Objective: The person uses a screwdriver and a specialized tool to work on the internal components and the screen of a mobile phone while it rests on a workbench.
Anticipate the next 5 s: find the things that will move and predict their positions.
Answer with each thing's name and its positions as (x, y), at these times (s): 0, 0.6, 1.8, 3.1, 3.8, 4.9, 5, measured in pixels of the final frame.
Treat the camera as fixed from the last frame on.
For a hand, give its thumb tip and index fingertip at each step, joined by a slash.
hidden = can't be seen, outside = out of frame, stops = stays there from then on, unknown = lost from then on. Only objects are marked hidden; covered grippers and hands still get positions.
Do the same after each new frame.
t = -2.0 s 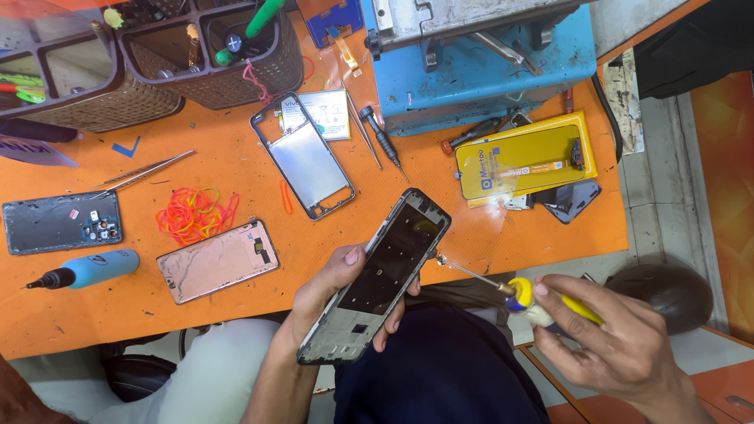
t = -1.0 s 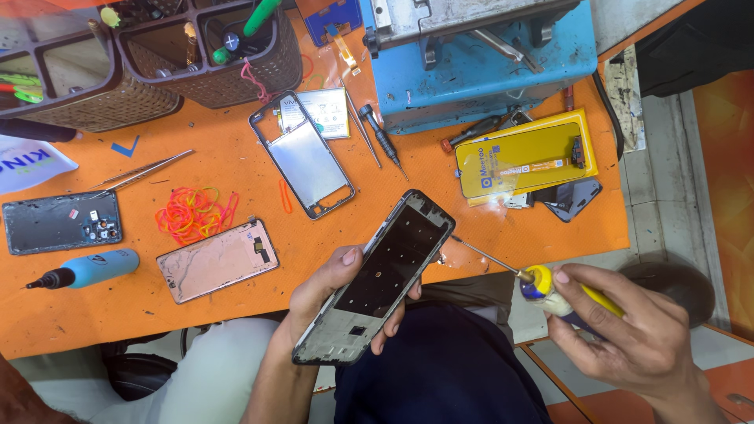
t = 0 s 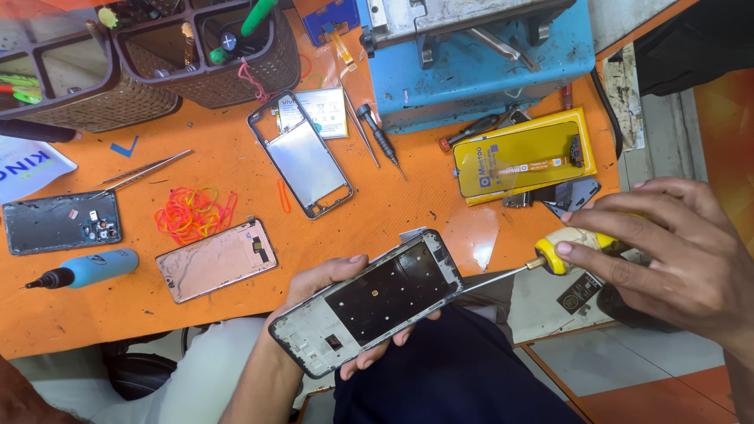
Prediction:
phone frame with black and silver interior: (366, 303) (368, 300) (384, 296) (395, 291) (388, 276) (407, 247) (396, 234)
yellow electric glue-removal tool: (577, 247) (571, 244) (548, 257) (529, 268) (547, 255) (505, 282) (504, 282)
left hand: (353, 253)/(427, 305) (349, 253)/(424, 279) (370, 246)/(436, 287) (375, 244)/(445, 272) (366, 238)/(427, 254) (390, 203)/(450, 221) (374, 194)/(444, 205)
right hand: (595, 258)/(561, 243) (589, 262)/(558, 242) (574, 267)/(533, 253) (549, 276)/(513, 267) (568, 273)/(540, 250) (524, 294)/(490, 279) (520, 296)/(489, 278)

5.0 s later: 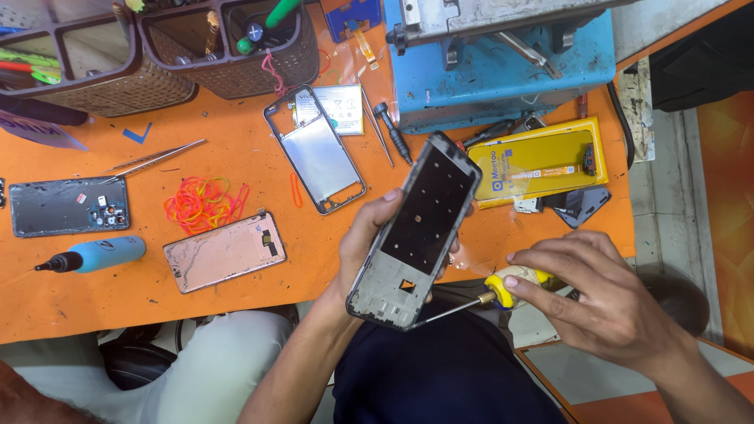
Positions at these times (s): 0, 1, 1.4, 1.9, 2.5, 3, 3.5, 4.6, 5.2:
phone frame with black and silver interior: (415, 231) (406, 216) (386, 186) (360, 186) (325, 201) (334, 212) (340, 232) (379, 242) (380, 204)
yellow electric glue-removal tool: (520, 284) (487, 306) (458, 336) (483, 307) (465, 317) (450, 312) (433, 313) (431, 317) (494, 313)
left hand: (395, 190)/(464, 205) (363, 192)/(435, 175) (336, 180)/(402, 141) (309, 199)/(380, 146) (285, 263)/(324, 145) (300, 270)/(337, 153) (311, 302)/(341, 175) (397, 280)/(400, 238) (414, 235)/(351, 213)
right hand: (533, 299)/(506, 279) (489, 324)/(478, 290) (466, 349)/(448, 327) (479, 327)/(481, 291) (462, 340)/(465, 294) (449, 336)/(450, 290) (437, 335)/(435, 289) (435, 340)/(437, 293) (495, 335)/(498, 288)

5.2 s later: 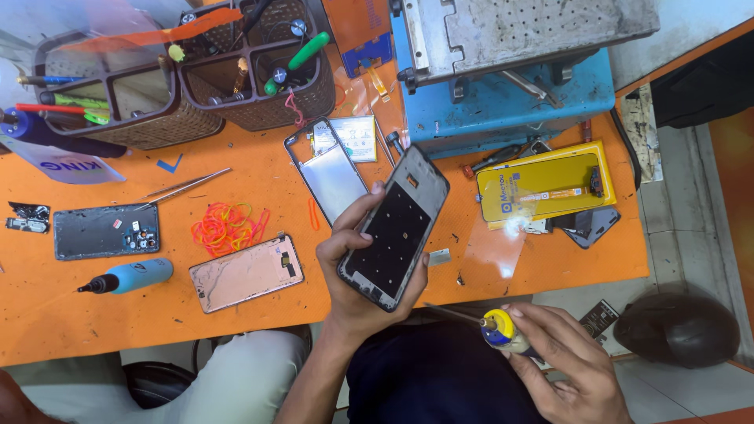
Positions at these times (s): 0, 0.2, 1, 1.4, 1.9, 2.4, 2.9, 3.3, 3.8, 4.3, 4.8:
phone frame with black and silver interior: (394, 228) (397, 221) (419, 222) (407, 210) (422, 209) (416, 206) (415, 208) (418, 208) (412, 203) (408, 199) (399, 197)
yellow electric glue-removal tool: (508, 333) (497, 333) (521, 315) (502, 332) (527, 314) (503, 329) (488, 333) (491, 335) (475, 340) (470, 342) (465, 349)
left hand: (426, 257)/(367, 237) (429, 254)/(365, 241) (447, 261)/(385, 250) (444, 255)/(372, 239) (458, 253)/(384, 241) (451, 249)/(380, 242) (451, 249)/(379, 246) (454, 249)/(388, 250) (450, 242)/(383, 249) (444, 233)/(383, 244) (438, 228)/(381, 245)
right hand: (510, 355)/(510, 309) (503, 356)/(498, 314) (538, 336)/(511, 307) (526, 346)/(487, 321) (545, 334)/(527, 299) (513, 348)/(502, 311) (494, 353)/(489, 315) (492, 359)/(492, 313) (479, 363)/(477, 319) (470, 369)/(473, 319) (464, 374)/(471, 322)

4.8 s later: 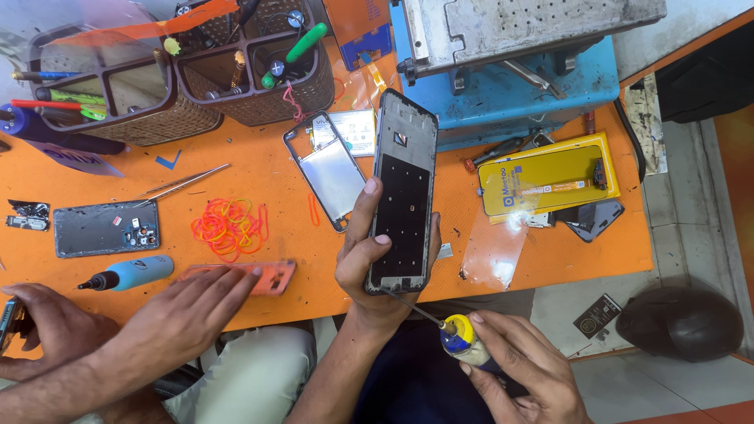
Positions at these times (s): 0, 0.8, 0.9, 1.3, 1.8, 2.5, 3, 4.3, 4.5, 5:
phone frame with black and silver interior: (402, 192) (404, 188) (398, 189) (395, 193) (386, 193) (388, 306) (356, 337) (397, 305) (407, 302) (417, 288)
yellow electric glue-removal tool: (468, 344) (439, 382) (455, 373) (474, 343) (469, 348) (549, 307) (573, 283) (542, 274) (536, 279) (529, 286)
left hand: (440, 223)/(383, 240) (438, 215)/(386, 228) (436, 218)/(379, 231) (435, 219)/(375, 241) (425, 213)/(370, 242) (353, 278)/(418, 217) (375, 269)/(443, 310) (434, 229)/(479, 295) (440, 228)/(486, 257) (440, 210)/(485, 250)
right hand: (467, 370)/(473, 317) (451, 398)/(443, 351) (458, 394)/(454, 345) (474, 368)/(478, 316) (469, 374)/(473, 322) (543, 326)/(560, 281) (597, 295)/(571, 268) (556, 297)/(524, 275) (555, 302)/(521, 278) (548, 304)/(519, 284)

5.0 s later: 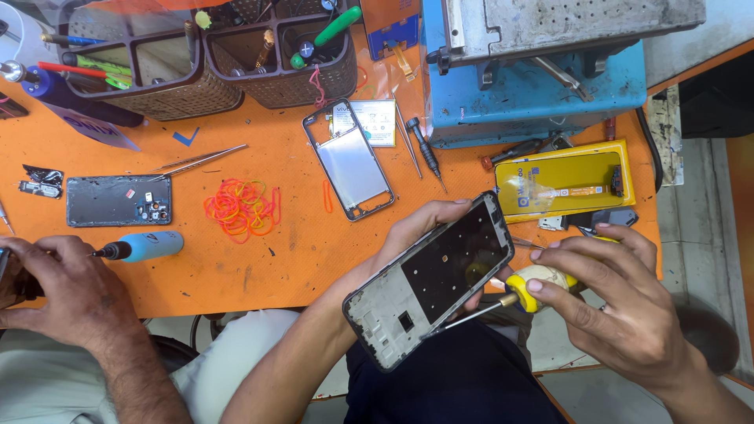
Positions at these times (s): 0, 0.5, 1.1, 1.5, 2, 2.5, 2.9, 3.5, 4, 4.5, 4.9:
phone frame with black and silver interior: (429, 280) (437, 251) (411, 228) (423, 231) (434, 202) (456, 190) (463, 211) (449, 186) (436, 172) (456, 193) (289, 250)
yellow electric glue-removal tool: (541, 285) (527, 297) (504, 317) (490, 323) (502, 288) (493, 303) (484, 279) (520, 277) (515, 276) (507, 291) (437, 281)
left hand: (457, 204)/(500, 246) (452, 174)/(499, 212) (377, 162)/(462, 160) (389, 171)/(462, 162) (405, 148)/(462, 158) (415, 174)/(470, 151) (434, 213)/(477, 167) (491, 234)/(432, 150) (464, 213)/(410, 170) (478, 234)/(434, 194) (320, 282)/(228, 227)
right hand: (557, 305)/(532, 282) (542, 313)/(516, 287) (505, 328)/(497, 295) (493, 328)/(489, 298) (523, 288)/(516, 259) (155, 302)/(138, 250) (18, 283)/(28, 224) (62, 294)/(56, 254) (526, 258)/(522, 239) (519, 272)/(524, 257) (435, 293)/(447, 240)

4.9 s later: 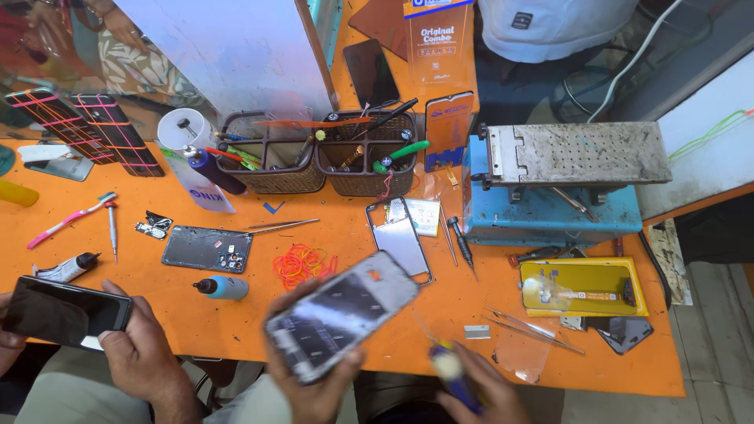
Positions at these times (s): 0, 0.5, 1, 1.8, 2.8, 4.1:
phone frame with black and silver interior: (342, 316) (325, 318) (379, 311) (369, 326) (402, 320) (435, 352)
yellow electric glue-removal tool: (451, 371) (347, 250) (352, 264) stops
long steel tweezers: (536, 332) (536, 332) (536, 332) (536, 332) (543, 322) (525, 359)
small razor blade: (477, 332) (477, 332) (468, 322) hidden (424, 190) (424, 190)
left hand: (362, 346)/(300, 291) (344, 345)/(286, 302) (393, 336)/(346, 290) (384, 348)/(338, 306) (419, 350)/(375, 300) (451, 388)/(409, 343)
right hand: (445, 394)/(459, 341) (379, 295)/(376, 271) (483, 333)/(474, 314) (473, 337)/(469, 332) (539, 338)/(546, 327) (493, 352)/(502, 361)

